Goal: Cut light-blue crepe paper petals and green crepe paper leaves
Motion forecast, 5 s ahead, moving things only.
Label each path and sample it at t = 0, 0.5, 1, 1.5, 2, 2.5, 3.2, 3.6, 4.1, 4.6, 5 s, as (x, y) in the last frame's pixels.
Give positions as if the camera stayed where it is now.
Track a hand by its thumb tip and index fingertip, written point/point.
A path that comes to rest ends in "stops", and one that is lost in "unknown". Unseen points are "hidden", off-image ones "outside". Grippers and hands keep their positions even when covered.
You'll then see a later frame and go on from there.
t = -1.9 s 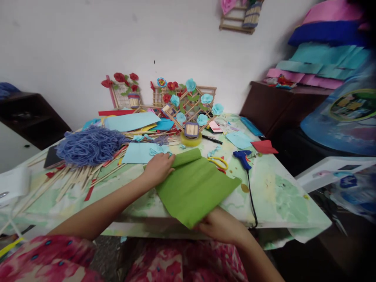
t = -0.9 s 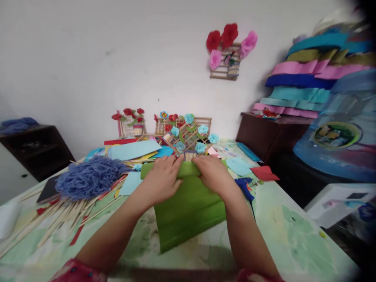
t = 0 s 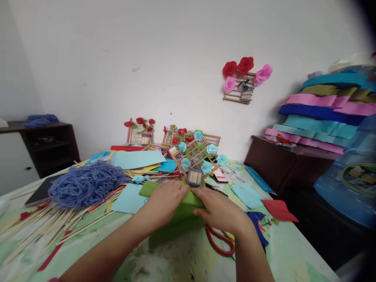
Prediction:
green crepe paper sheet: (183, 213) (188, 221) (193, 210) (193, 203) (195, 206) (193, 201) (195, 183) (186, 184) (199, 232) (186, 249) (167, 281)
left hand: (174, 199)/(187, 191) (175, 198)/(184, 198) (191, 201)/(191, 192) (180, 202)/(185, 197) (188, 206)/(194, 183) (180, 200)/(182, 197) (170, 186)/(175, 183) (183, 194)/(189, 183) (189, 238)/(196, 209) (178, 237)/(186, 233) (181, 242)/(181, 228)
right hand: (195, 212)/(190, 194) (206, 201)/(202, 197) (206, 202)/(200, 197) (213, 195)/(207, 198) (210, 209)/(207, 198) (209, 203)/(207, 202) (215, 177)/(232, 156) (201, 179)/(200, 179) (204, 234)/(204, 225) (187, 264)/(179, 276) outside/(187, 266)

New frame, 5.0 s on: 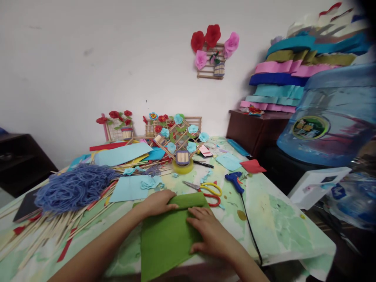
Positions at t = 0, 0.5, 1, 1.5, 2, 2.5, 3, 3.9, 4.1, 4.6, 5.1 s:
green crepe paper sheet: (172, 233) (172, 225) (171, 225) (168, 220) (172, 216) (179, 207) (172, 209) (175, 204) (176, 204) (173, 211) (173, 208)
scissors with red and yellow handles: (205, 191) (205, 191) (205, 191) (205, 191) (205, 191) (205, 191) (205, 191) (204, 193) (204, 194) (211, 196) (225, 202)
left hand: (178, 207)/(176, 198) (175, 211)/(179, 200) (157, 227)/(161, 212) (150, 190)/(153, 186) (168, 195)/(170, 185) (173, 201)/(176, 194) (172, 244)/(176, 242) (179, 224)/(173, 228) (179, 223)/(174, 228) (177, 249)/(171, 250) (180, 237)/(176, 240)
right hand: (191, 257)/(185, 220) (193, 238)/(188, 237) (200, 238)/(203, 242) (197, 245)/(197, 252) (192, 247)/(190, 251) (194, 246)/(193, 249) (199, 243)/(196, 241) (213, 195)/(212, 191) (210, 196)/(209, 191) (214, 197)/(222, 192) (238, 208)/(236, 195)

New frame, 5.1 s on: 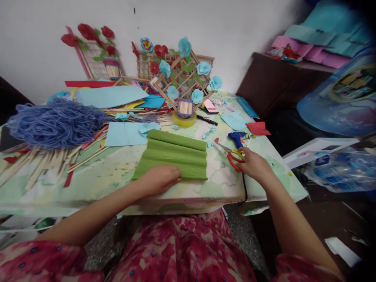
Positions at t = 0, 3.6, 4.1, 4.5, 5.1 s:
green crepe paper sheet: (175, 156) (180, 169) stops
scissors with red and yellow handles: (232, 155) (224, 220) (225, 219) (225, 219) (222, 216)
left hand: (181, 179)/(177, 181) (206, 199)/(205, 198) (203, 198)/(202, 198) (204, 202)/(201, 201) (205, 203)/(202, 203)
right hand: (238, 163)/(239, 151) (220, 214)/(215, 237) (220, 212)/(214, 228) (222, 209)/(212, 228) (217, 211)/(213, 230)

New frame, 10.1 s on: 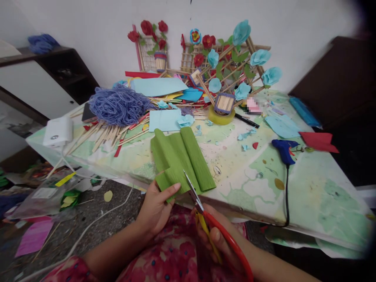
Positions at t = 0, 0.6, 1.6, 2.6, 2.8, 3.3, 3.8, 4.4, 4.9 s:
green crepe paper sheet: (180, 163) (176, 161) (177, 160) (178, 160) (178, 160) (178, 160) (176, 162) (204, 150) (209, 146)
scissors with red and yellow handles: hidden (208, 214) (208, 209) (209, 209) (210, 210) (237, 199) (204, 167) (233, 132) (248, 204)
left hand: (180, 184)/(174, 170) (181, 182)/(176, 170) (184, 187)/(179, 176) (184, 187)/(180, 178) (183, 186)/(178, 174) (184, 181)/(175, 165) (183, 186)/(175, 169) (239, 224)/(241, 211) (219, 159)/(222, 160)

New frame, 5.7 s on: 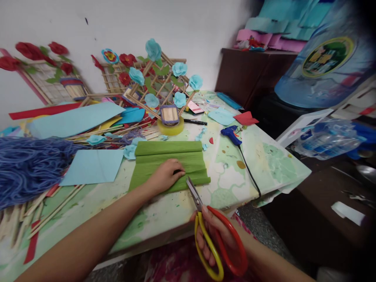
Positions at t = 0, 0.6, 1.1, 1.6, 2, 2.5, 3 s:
scissors with red and yellow handles: (209, 225) (211, 211) (213, 205) (213, 202) (210, 200) (209, 199) (208, 197)
left hand: (186, 172)/(186, 175) (180, 163)/(179, 166) stops
right hand: (203, 204)/(190, 218) (201, 210)/(200, 214) (204, 198)/(200, 203) (203, 192)/(198, 200) (198, 192)/(196, 200) (196, 193)/(196, 200) (193, 198)/(202, 201)

